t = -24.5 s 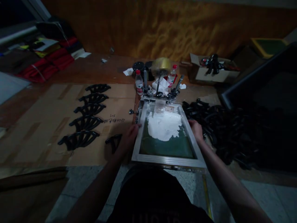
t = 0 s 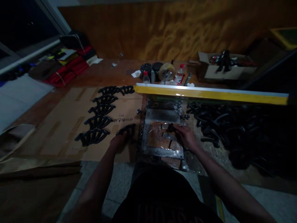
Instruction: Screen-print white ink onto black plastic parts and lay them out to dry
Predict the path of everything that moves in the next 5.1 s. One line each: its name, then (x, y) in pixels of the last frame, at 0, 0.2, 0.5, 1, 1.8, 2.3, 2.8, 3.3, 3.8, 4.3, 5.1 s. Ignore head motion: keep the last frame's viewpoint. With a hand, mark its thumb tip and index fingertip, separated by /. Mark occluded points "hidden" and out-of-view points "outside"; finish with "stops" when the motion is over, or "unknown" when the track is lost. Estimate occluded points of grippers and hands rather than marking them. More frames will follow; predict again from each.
aluminium screen-printing frame: (195, 95) (195, 95) (183, 114) (169, 132) (171, 132) (191, 97) (191, 94) (191, 94) (173, 132) (170, 132) (177, 128)
small ink squeegee: hidden hidden (170, 93) (166, 117) (168, 109) (170, 85) (170, 85) (170, 85) (170, 85) (163, 134) (169, 100)
black plastic handle: (172, 128) (163, 130) (167, 132) hidden hidden (165, 131) (119, 135) stops
black plastic handle: hidden hidden hidden hidden hidden hidden (204, 130) (171, 129) hidden hidden hidden
right hand: (179, 132)/(174, 127) (167, 135)/(162, 131) (179, 129)/(175, 126) (169, 122)/(166, 120) (169, 114)/(168, 104) (175, 129)/(177, 128) (198, 138)/(192, 135) (178, 129)/(173, 126) (190, 119)/(187, 116) (169, 136)/(165, 136) (191, 98)/(191, 94)

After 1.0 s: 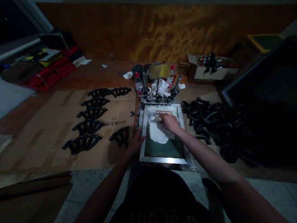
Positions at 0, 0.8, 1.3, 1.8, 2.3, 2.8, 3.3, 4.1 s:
aluminium screen-printing frame: (163, 133) (165, 133) (181, 98) (182, 96) (182, 96) (167, 133) (164, 133) (170, 128)
small ink squeegee: (159, 118) (160, 111) (161, 86) (161, 86) (161, 86) (161, 86) (157, 135) (160, 102)
black plastic handle: hidden hidden (159, 132) (112, 140) (111, 141) stops
black plastic handle: hidden hidden hidden (196, 129) (165, 130) hidden hidden hidden
left hand: (144, 136)/(142, 129) (142, 132)/(142, 127) (136, 103)/(144, 102) (123, 140)/(125, 141) unknown
right hand: (162, 123)/(160, 121) (162, 114)/(160, 105) (169, 129)/(170, 128) (191, 136)/(185, 134) (172, 130)/(167, 127) (183, 119)/(180, 116) (163, 137)/(160, 137) (182, 98)/(182, 95)

